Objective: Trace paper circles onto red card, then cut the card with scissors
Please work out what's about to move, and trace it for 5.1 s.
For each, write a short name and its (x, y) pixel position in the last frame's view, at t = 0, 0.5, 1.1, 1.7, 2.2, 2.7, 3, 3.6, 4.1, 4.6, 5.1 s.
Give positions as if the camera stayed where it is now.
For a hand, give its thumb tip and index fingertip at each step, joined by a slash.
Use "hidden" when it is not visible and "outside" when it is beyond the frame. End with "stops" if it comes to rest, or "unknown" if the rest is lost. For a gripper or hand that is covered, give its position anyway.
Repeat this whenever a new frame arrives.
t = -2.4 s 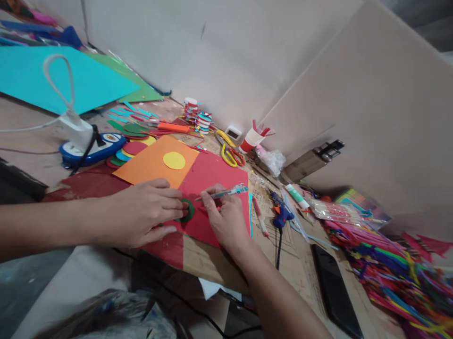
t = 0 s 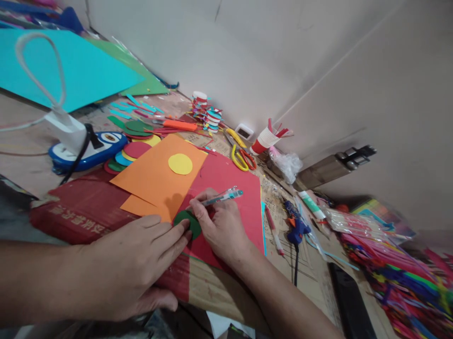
dark green paper circle: (188, 224) (184, 223) (187, 224) (182, 222) (180, 221) (178, 224) (178, 223) (184, 223) (178, 223) (187, 226) (187, 229)
clear blue pen: (218, 199) (214, 199) (219, 196) (212, 200) (212, 198) (204, 197) (203, 196) (213, 190) (205, 194) (241, 201) (272, 218)
left hand: (180, 296)/(190, 241) (183, 293)/(189, 241) (182, 293)/(189, 242) (182, 293)/(186, 245) (184, 293)/(183, 245) (181, 293)/(179, 248) (181, 295)/(182, 245) (181, 294)/(185, 241) (180, 295)/(183, 244) (179, 296)/(187, 240) (183, 235)/(195, 225)
right hand: (195, 200)/(190, 211) (188, 202)/(185, 212) (195, 197)/(191, 208) (187, 202)/(183, 214) (184, 201)/(182, 215) (177, 205)/(182, 226) (177, 202)/(183, 222) (186, 195)/(188, 215) (182, 200)/(184, 218) (212, 197)/(207, 210) (246, 209)/(238, 215)

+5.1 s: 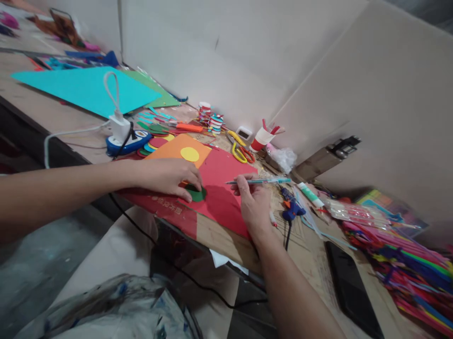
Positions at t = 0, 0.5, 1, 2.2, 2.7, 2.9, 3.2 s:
dark green paper circle: (196, 193) (202, 146) hidden hidden (194, 158) stops
clear blue pen: (258, 182) (271, 192) (287, 186) (284, 190) (312, 188) (319, 188) (294, 188)
red card sheet: (222, 189) (222, 189) (222, 189) (228, 189) (232, 162) (234, 149) (237, 125)
left hand: (193, 199)/(202, 195) (202, 136)/(198, 139) (196, 149)/(192, 151) (225, 163)/(224, 156) unknown
right hand: (238, 175)/(234, 184) (243, 175)/(238, 182) (260, 170)/(252, 178) (260, 180)/(261, 178) (288, 177)/(282, 179) (298, 177)/(290, 175) (273, 180)/(270, 170)

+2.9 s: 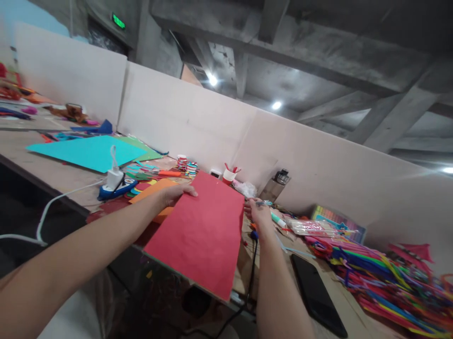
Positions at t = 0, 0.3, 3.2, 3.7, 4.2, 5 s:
clear blue pen: (258, 202) (243, 205) (221, 220) stops
red card sheet: (201, 184) (200, 168) (191, 208) stops
red and yellow handled scissors: hidden hidden (231, 178) (225, 184) stops
right hand: (250, 199)/(246, 199) (234, 204)/(232, 198) (230, 189)/(238, 181) (232, 183)/(230, 190) (234, 184)/(229, 188) (235, 183)/(234, 190)

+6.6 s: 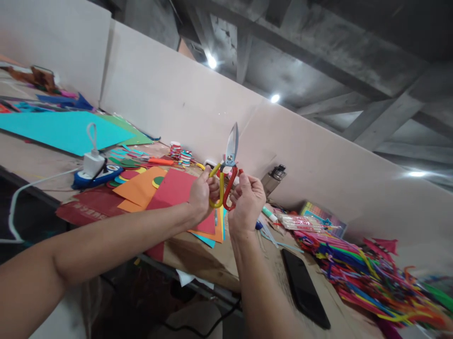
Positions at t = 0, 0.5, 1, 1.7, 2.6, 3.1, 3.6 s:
red and yellow handled scissors: (227, 169) (225, 179) (232, 176) (233, 169) (216, 173) stops
black smartphone: (304, 287) (304, 287) (304, 287) (304, 287) (299, 282) (295, 276) (299, 280)
left hand: (210, 167)/(206, 186) (220, 166)/(213, 182) (223, 163)/(210, 182) (216, 160)/(204, 185) (207, 168)/(202, 183) stops
right hand: (243, 173)/(241, 180) (232, 177)/(230, 182) (234, 180)/(230, 182) (237, 180)/(233, 177) (293, 272)/(312, 273) (286, 273)/(302, 280) (297, 277)/(296, 280)

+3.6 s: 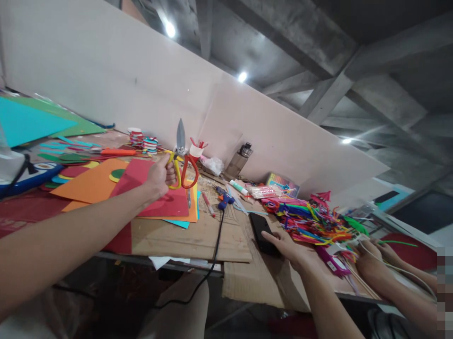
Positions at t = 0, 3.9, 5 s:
red and yellow handled scissors: (181, 157) (185, 156) (204, 178)
left hand: (170, 153)/(167, 167) (178, 148)/(172, 168) (148, 169)/(140, 166)
right hand: (262, 232)/(262, 235) (172, 179)/(192, 152) (197, 186)/(197, 176)

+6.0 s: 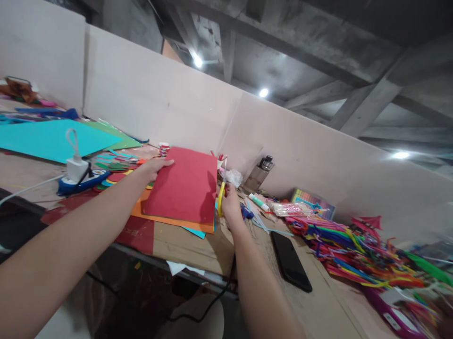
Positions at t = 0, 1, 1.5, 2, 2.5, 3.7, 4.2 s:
red card sheet: (184, 186) (212, 164) (220, 157) (203, 141) (191, 133) (198, 138) (196, 140)
red and yellow handled scissors: (222, 190) (254, 184) (258, 186) (247, 180) (231, 183) (215, 191) (213, 190)
left hand: (176, 161)/(177, 161) (171, 142)/(190, 153) (203, 167)/(206, 161) (189, 160)/(190, 148) (179, 153)/(181, 143) (179, 154)/(179, 142) (177, 153)/(176, 139)
right hand: (218, 190)/(220, 185) (237, 180)/(247, 178) (241, 180)/(254, 182) (230, 183)/(241, 175) (222, 180)/(224, 179) (204, 190)/(207, 194) (202, 191)/(207, 196)

